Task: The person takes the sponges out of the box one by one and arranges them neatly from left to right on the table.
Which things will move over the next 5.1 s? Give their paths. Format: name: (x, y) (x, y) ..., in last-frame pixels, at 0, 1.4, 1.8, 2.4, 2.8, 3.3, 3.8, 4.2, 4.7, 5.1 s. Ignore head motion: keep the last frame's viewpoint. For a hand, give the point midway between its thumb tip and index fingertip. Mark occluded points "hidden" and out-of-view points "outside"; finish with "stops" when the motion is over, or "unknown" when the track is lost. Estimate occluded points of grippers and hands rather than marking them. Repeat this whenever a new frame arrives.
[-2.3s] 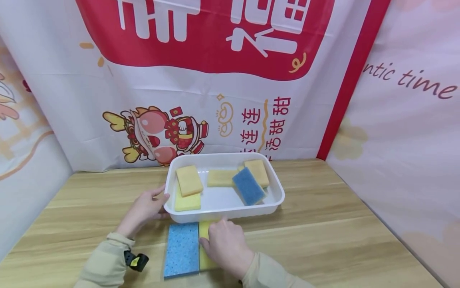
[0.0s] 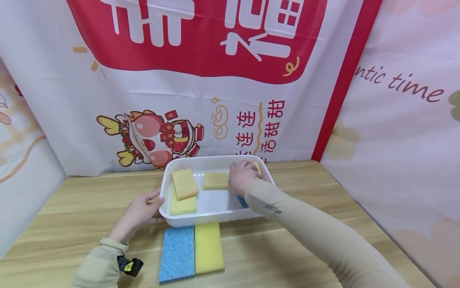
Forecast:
dark blue scouring sponge: (243, 200) hidden (242, 197) (242, 196) (243, 195) (244, 192) (244, 183) (244, 178) (245, 180) (245, 187)
right hand: (230, 172) (229, 187) (230, 188) (230, 187) (229, 187) (230, 185) (234, 176) (234, 169) (230, 168) (229, 173)

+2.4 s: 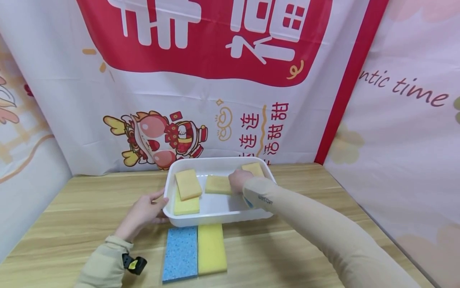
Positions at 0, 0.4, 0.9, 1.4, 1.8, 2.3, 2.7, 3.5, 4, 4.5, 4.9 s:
dark blue scouring sponge: (247, 196) (248, 195) (249, 192) (248, 183) (249, 177) (248, 178) (247, 185) (241, 206) (242, 223) (243, 241) (242, 251)
right hand: (234, 188) (232, 188) (233, 186) (237, 177) (237, 170) (234, 169) (232, 174) (230, 191) (232, 207) (231, 224) (230, 235)

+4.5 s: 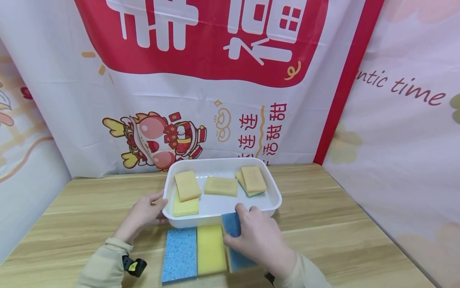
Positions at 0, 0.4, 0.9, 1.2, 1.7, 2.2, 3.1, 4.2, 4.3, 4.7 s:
dark blue scouring sponge: (240, 241) (239, 251) (239, 250) (240, 248) (241, 246) (242, 247) (239, 245) stops
right hand: (229, 225) (227, 235) (229, 234) (229, 232) (231, 229) (231, 233) (229, 226) (227, 235) (227, 237) (229, 239)

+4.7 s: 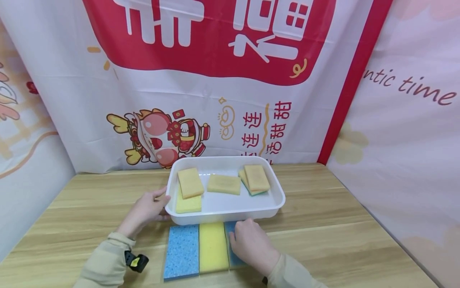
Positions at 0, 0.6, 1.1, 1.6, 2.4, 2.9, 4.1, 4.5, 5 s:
right hand: (232, 238) (232, 238) (231, 238) (232, 238) (233, 239) (231, 237) (199, 178) (192, 174) (187, 178)

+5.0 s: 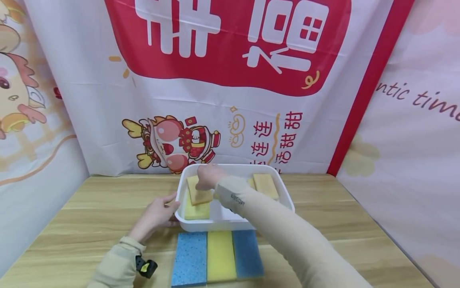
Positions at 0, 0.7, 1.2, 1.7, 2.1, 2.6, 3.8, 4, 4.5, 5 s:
right hand: (197, 184) (191, 185) (187, 183) (187, 192) (186, 191) (188, 192) stops

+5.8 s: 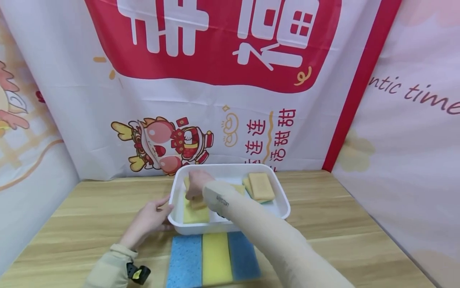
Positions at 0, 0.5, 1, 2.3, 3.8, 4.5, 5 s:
tan yellow sponge: (197, 193) (201, 187) (218, 183) (230, 191) (253, 217) (255, 232) (258, 240)
right hand: (187, 191) (191, 188) (204, 181) (213, 187) (240, 208) (244, 223) (247, 231)

